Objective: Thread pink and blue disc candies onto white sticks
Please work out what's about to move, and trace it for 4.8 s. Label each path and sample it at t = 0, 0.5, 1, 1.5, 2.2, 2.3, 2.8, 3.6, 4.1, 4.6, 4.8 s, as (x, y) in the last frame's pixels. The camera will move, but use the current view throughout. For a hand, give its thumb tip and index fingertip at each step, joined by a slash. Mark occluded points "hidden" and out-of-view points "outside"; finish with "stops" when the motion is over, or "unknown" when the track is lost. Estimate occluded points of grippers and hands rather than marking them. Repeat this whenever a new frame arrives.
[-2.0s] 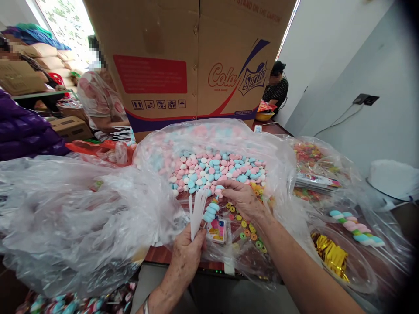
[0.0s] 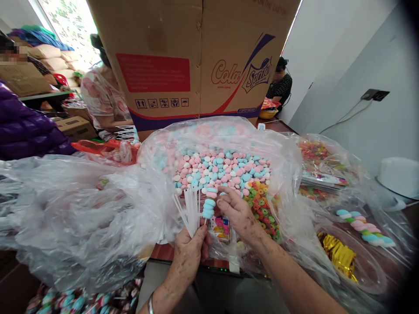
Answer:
bundle of white sticks: (191, 215) (195, 215) (191, 213) (193, 213) (191, 215) (190, 215) (185, 214) (203, 198) (205, 198) (209, 197) (206, 193)
white skewer stick with blue candy: (208, 214) (211, 216) (206, 213) (211, 208) (209, 210) (207, 211) (201, 216) (218, 222) (216, 222) (217, 215) (216, 218)
pink and blue disc candy: (211, 193) (216, 194) (212, 192) (217, 190) (215, 190) (213, 189) (207, 185) hidden hidden hidden hidden
blue disc candy: (209, 204) (215, 207) (210, 203) (215, 199) (213, 199) (211, 199) (205, 198) (223, 222) (225, 216) (227, 210) (229, 210)
left hand: (207, 223)/(206, 226) (209, 225)/(208, 228) (207, 224)/(207, 230) (207, 226)/(208, 231) (207, 225)/(208, 243) (206, 225)/(208, 244) (204, 224)/(205, 242) (209, 211)/(210, 206) (215, 216)/(218, 217) (217, 216)/(216, 218) (218, 215)/(214, 216)
right hand: (218, 200)/(216, 187) (217, 197)/(214, 185) (208, 212)/(207, 197) (213, 203)/(210, 195) (209, 205)/(210, 200) (207, 207)/(208, 202) (200, 214)/(204, 215) (235, 225)/(232, 229) (228, 220)/(222, 217) (225, 216)/(217, 217) (228, 214)/(219, 215)

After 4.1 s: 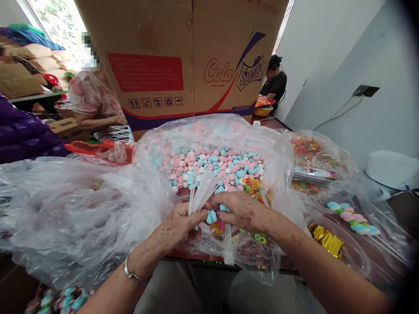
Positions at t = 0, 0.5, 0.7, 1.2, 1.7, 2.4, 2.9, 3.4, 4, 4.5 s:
bundle of white sticks: (200, 194) (203, 193) (200, 190) (192, 186) (206, 194) (209, 189) (197, 187) (163, 167) (201, 184) (202, 187)
white skewer stick with blue candy: (210, 217) (211, 210) (210, 213) (202, 212) (203, 209) (205, 207) (202, 205) (190, 184) (218, 190) (210, 195)
blue disc candy: (219, 211) (221, 206) (223, 205) (215, 201) hidden hidden (214, 198) (203, 186) hidden hidden
left hand: (209, 211)/(212, 213) (211, 211)/(210, 213) (211, 210)/(208, 212) (203, 206)/(202, 206) (207, 217)/(209, 219) (202, 210)/(201, 215) (197, 210)/(197, 212) (182, 174)/(183, 176) (216, 194)/(214, 209) (215, 201)/(209, 213)
right hand: (222, 215)/(216, 213) (219, 211)/(212, 213) (222, 209)/(213, 211) (217, 209)/(204, 195) (214, 214)/(208, 213) (220, 204)/(204, 202) (224, 200)/(212, 183) (234, 190)/(237, 199) (217, 199)/(218, 208) (208, 210)/(207, 212)

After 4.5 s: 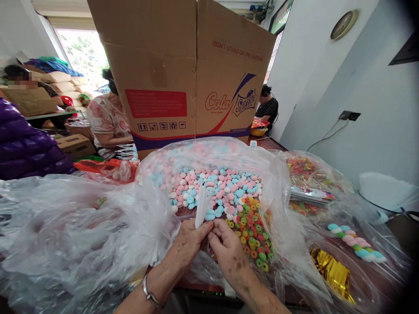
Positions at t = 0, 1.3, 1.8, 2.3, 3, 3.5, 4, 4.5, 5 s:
bundle of white sticks: (202, 208) (193, 215) (182, 213) (190, 219) (194, 227) (190, 230) (187, 229) (182, 226) (180, 222)
white skewer stick with blue candy: (210, 216) (207, 228) (198, 225) (203, 232) (206, 240) (202, 244) (197, 242) (193, 240) (190, 234)
pink and blue disc candy: hidden (230, 203) (228, 206) (227, 210) (229, 217) (230, 227) (229, 224) (231, 219) (218, 221)
blue disc candy: hidden (221, 213) (213, 209) (219, 217) (222, 227) (221, 234) (217, 233) (213, 230) (206, 222)
left hand: (214, 222)/(209, 235) (205, 228)/(199, 239) (198, 230)/(189, 237) (206, 234)/(198, 240) (206, 242)/(200, 254) (202, 245)/(195, 259) (197, 245)/(187, 260) (191, 242)/(182, 257) (187, 238)/(183, 249)
right hand: (207, 232)/(207, 234) (229, 207)/(223, 195) (236, 209)/(231, 209) (240, 209)/(233, 202) (232, 226)/(222, 209) (230, 233)/(221, 226) (228, 230)/(224, 229) (232, 222)/(229, 220) (224, 223)/(218, 218)

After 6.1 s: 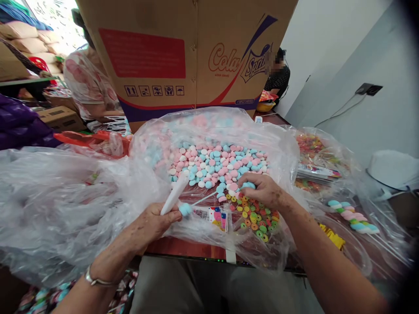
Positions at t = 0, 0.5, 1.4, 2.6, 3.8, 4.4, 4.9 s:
bundle of white sticks: (174, 195) (178, 197) (191, 205) (196, 209) (202, 210) (199, 207) (191, 211)
white skewer stick with blue candy: (185, 209) (194, 210) (204, 214) (209, 226) (213, 229) (212, 223) (211, 215)
blue disc candy: (248, 187) (228, 205) stops
yellow gummy ring: hidden hidden hidden (222, 210) (223, 220) (220, 216) (217, 206)
left hand: (185, 212)/(176, 222) (193, 214)/(188, 224) (206, 221)/(202, 230) (208, 234)/(205, 251) (216, 234)/(209, 256) (213, 229)/(207, 255) (206, 228)/(198, 246)
right hand: (241, 193)/(235, 192) (239, 197)/(231, 196) (237, 213)/(232, 214) (224, 211)/(219, 209) (238, 208)/(243, 220) (233, 204)/(237, 214) (226, 195)/(224, 196)

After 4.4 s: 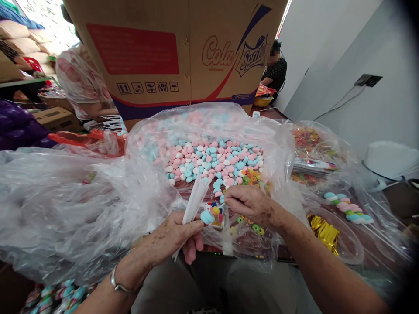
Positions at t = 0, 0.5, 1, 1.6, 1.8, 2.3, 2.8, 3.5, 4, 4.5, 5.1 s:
bundle of white sticks: (194, 202) (187, 206) (178, 200) (180, 199) (177, 198) (180, 198) (177, 199) (190, 203) (200, 207) (202, 206) (195, 207)
white skewer stick with blue candy: (208, 217) (206, 210) (197, 196) (199, 198) (198, 198) (198, 196) (195, 197) (205, 204) (210, 209) stops
blue disc candy: (223, 200) (223, 200) (223, 200) (223, 200) (223, 200) (223, 200) (223, 200) (232, 189) (229, 186) (227, 187) (217, 199)
yellow gummy ring: (215, 210) (213, 201) (200, 186) (202, 188) (201, 188) (202, 188) (199, 189) (210, 195) (217, 201) (216, 201) (213, 205)
left hand: (208, 223)/(203, 248) (201, 222)/(194, 240) (195, 212)/(196, 210) (194, 207)/(194, 225) (192, 213)/(198, 213) (195, 209)/(191, 205) (193, 209)/(192, 216) (201, 215)/(200, 221) (205, 218)/(198, 237) (207, 219)/(198, 235) (205, 219)/(200, 229)
right hand: (228, 198)/(232, 208) (221, 190)/(219, 190) (238, 185)/(233, 184) (233, 194)/(227, 194) (234, 192)/(227, 192) (235, 191)/(229, 192) (226, 196)/(221, 196) (232, 192)/(234, 186) (233, 187)/(232, 182) (229, 190)/(227, 181) (220, 204)/(210, 194)

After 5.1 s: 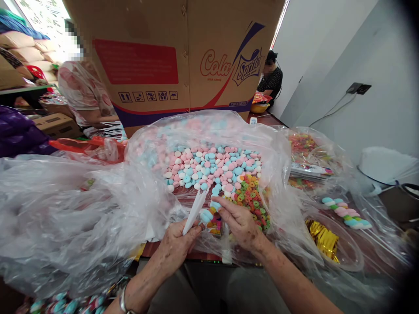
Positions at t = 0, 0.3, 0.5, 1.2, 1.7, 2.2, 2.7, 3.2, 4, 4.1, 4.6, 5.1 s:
bundle of white sticks: (194, 214) (190, 213) (180, 209) (187, 211) (202, 216) (200, 213) (182, 209) (186, 210) (196, 211) (196, 211) (195, 211) (187, 206)
white skewer stick with blue candy: (206, 216) (201, 220) (194, 215) (198, 216) (208, 223) (206, 220) (194, 214) (196, 215) (203, 218) (203, 218) (202, 217) (199, 211)
pink and blue disc candy: (215, 198) (215, 198) (215, 198) (215, 198) (215, 198) (215, 198) (215, 198) (217, 195) (221, 191) (221, 191) (218, 194) (209, 187)
blue disc candy: (215, 206) (208, 212) (202, 203) (207, 205) (218, 212) (215, 210) (201, 201) (205, 202) (211, 207) (212, 207) (211, 207) (205, 198)
yellow gummy ring: (211, 211) (205, 216) (198, 209) (202, 211) (213, 217) (211, 215) (197, 207) (200, 208) (207, 212) (207, 212) (206, 212) (202, 204)
green gummy ring: hidden hidden hidden hidden (228, 197) (224, 201) (204, 195) (208, 197) (215, 200) (215, 200) (215, 201) (207, 192)
left hand: (204, 226)/(199, 236) (203, 225)/(195, 237) (196, 220)/(192, 230) (196, 223)/(193, 234) (206, 227)/(199, 242) (203, 227)/(197, 239) (193, 221)/(190, 235) (194, 221)/(189, 237) (200, 224)/(197, 237) (201, 223)/(198, 235) (201, 223)/(198, 236) (200, 217)/(196, 239)
right hand: (219, 210)/(208, 200) (218, 212)/(207, 197) (235, 196)/(230, 194) (232, 206)/(228, 208) (230, 197)/(229, 191) (228, 206)/(223, 197) (225, 190)/(221, 186) (217, 204)/(212, 201) (222, 192)/(220, 183) (222, 194)/(220, 184) (223, 202)/(214, 190) (224, 199)/(230, 179)

